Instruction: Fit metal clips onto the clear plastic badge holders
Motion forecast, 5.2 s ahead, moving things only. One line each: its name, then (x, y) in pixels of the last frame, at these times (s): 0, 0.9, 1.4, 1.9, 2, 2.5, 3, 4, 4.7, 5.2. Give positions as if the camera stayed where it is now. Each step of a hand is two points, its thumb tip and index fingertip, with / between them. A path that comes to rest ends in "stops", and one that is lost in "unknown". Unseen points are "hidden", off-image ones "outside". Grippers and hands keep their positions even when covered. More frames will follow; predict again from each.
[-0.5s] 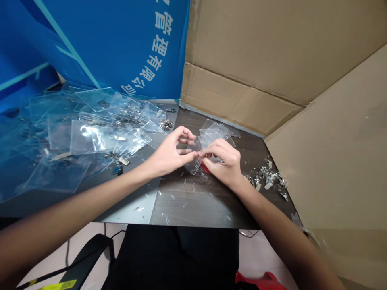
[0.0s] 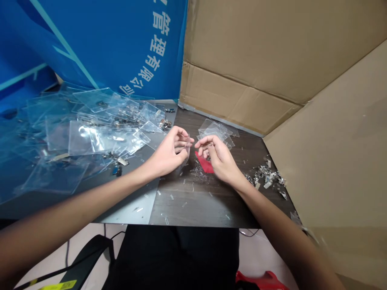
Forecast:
left hand: (188, 154)/(186, 139) (192, 147)/(186, 139) (186, 153)/(184, 136) (190, 153)/(187, 133) (193, 155)/(189, 130) (197, 152)/(196, 133) (201, 152)/(198, 141) (200, 155)/(193, 144) (201, 156)/(192, 142) unknown
right hand: (205, 143)/(200, 145) (197, 151)/(201, 155) (192, 159)/(195, 162) (194, 160)/(189, 157) (196, 158)/(189, 150) (201, 156)/(199, 141) (197, 157)/(195, 142) (199, 156)/(193, 147) (200, 156)/(195, 153) (250, 149)/(252, 145)

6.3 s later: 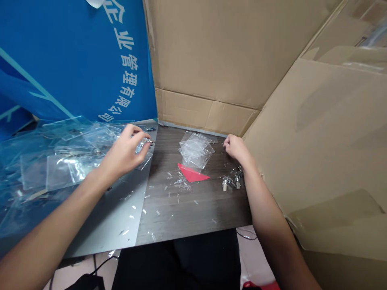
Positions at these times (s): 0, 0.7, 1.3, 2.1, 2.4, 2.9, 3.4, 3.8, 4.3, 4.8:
clear plastic badge holder: (195, 150) (191, 151) (181, 156) (174, 153) (175, 160) (175, 170) (167, 161) (169, 166) stops
metal badge clip: (226, 145) (202, 150) (198, 153) (194, 161) (199, 162) (192, 162) (185, 163) (176, 167) (176, 165) (178, 169)
left hand: (150, 144)/(151, 141) (174, 170)/(176, 172) (173, 161)/(174, 155) (174, 165)/(172, 151) (164, 160)/(176, 159) (179, 172)/(172, 163) (173, 166)/(165, 153) (171, 163)/(164, 151) (174, 163)/(166, 147) (176, 168)/(177, 151)
right hand: (226, 147)/(222, 145) (196, 155)/(197, 150) (182, 152)/(187, 158) (177, 162)/(178, 164) (185, 156)/(184, 162) (177, 167)/(180, 174) (183, 168)/(179, 163) (173, 167)/(176, 174) (172, 164)/(178, 176) (176, 175)/(174, 179)

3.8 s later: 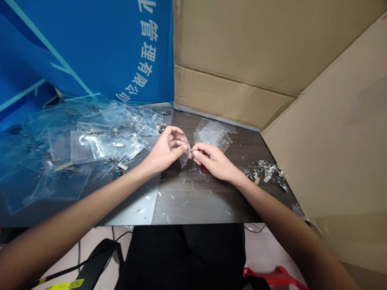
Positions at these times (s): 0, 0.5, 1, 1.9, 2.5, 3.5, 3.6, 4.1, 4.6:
clear plastic badge holder: (184, 151) (184, 151) (184, 151) (186, 151) (185, 148) (180, 135) (165, 118) hidden hidden
metal badge clip: (193, 153) (194, 150) (197, 155) (198, 155) (194, 149) (193, 143) (172, 136) hidden hidden
clear plastic badge holder: hidden hidden hidden hidden hidden (205, 136) (205, 136) (205, 137) (198, 143)
left hand: (188, 148)/(181, 135) (191, 148)/(184, 130) (195, 154)/(196, 136) (197, 155)/(193, 137) (194, 151)/(193, 136) (177, 130)/(173, 120) (163, 117)/(154, 101) (129, 103)/(112, 101) (196, 156)/(193, 128)
right hand: (191, 153)/(192, 160) (190, 149)/(195, 163) (193, 160)/(191, 165) (192, 157)/(193, 164) (194, 151)/(193, 161) (208, 139)/(202, 129) (209, 140)/(208, 128) (211, 139)/(207, 132) (199, 142)/(200, 130)

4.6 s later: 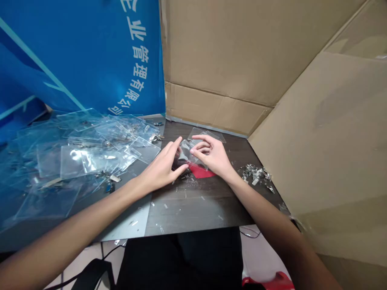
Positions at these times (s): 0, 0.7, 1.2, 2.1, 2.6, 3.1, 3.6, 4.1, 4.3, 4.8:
clear plastic badge holder: (189, 152) (181, 156) (180, 155) (178, 153) (180, 154) (184, 165) (175, 153) (180, 151) stops
metal badge clip: hidden hidden (227, 177) (201, 167) (197, 168) (195, 163) (195, 152) stops
left hand: (187, 165)/(184, 138) (181, 161)/(181, 140) (185, 158)/(184, 153) (184, 162)/(186, 149) (186, 162)/(183, 152) (180, 164)/(192, 160) (178, 155)/(186, 153) (182, 157)/(187, 150) (181, 157)/(188, 151) (180, 156)/(190, 154)
right hand: (189, 152)/(190, 140) (235, 164)/(238, 161) (233, 173)/(231, 173) (192, 162)/(194, 163) (184, 159)/(190, 164) (187, 154)/(192, 157) (190, 153)/(193, 152) (196, 152)/(194, 153) (197, 152)/(194, 153) (195, 152)/(191, 147)

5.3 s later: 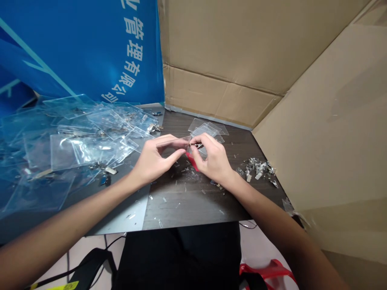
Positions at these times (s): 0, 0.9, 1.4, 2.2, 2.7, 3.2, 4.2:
clear plastic badge holder: (180, 145) (175, 147) (175, 150) (149, 116) hidden hidden hidden
metal badge clip: (197, 146) (189, 147) (188, 150) (163, 118) hidden hidden hidden
clear plastic badge holder: hidden hidden (198, 137) (202, 139) (192, 147) (176, 142) (179, 151)
metal badge clip: (217, 185) (217, 185) (217, 185) (217, 185) (217, 185) (217, 185) (207, 181)
left hand: (185, 150)/(190, 148) (181, 157)/(181, 140) (181, 159)/(181, 142) (158, 125)/(155, 114) (165, 123)/(163, 120) (186, 153)/(187, 148) (185, 157)/(182, 150)
right hand: (193, 147)/(189, 148) (194, 147)/(192, 144) (199, 146)/(198, 135) (208, 133)/(204, 137) (196, 136)/(194, 143) (214, 186)/(221, 177) (200, 178)/(199, 181)

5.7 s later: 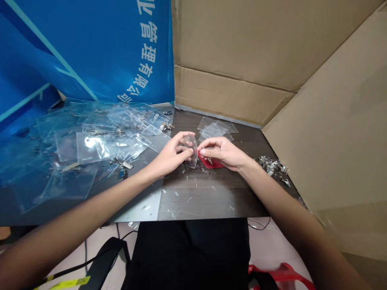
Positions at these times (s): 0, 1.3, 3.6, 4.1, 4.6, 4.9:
metal badge clip: (207, 159) (199, 150) hidden hidden hidden hidden
right hand: (199, 155)/(198, 152) (199, 153)/(196, 143) (258, 161)/(256, 156) (251, 161)/(256, 158) (251, 164)/(257, 161) (253, 167)/(255, 162)

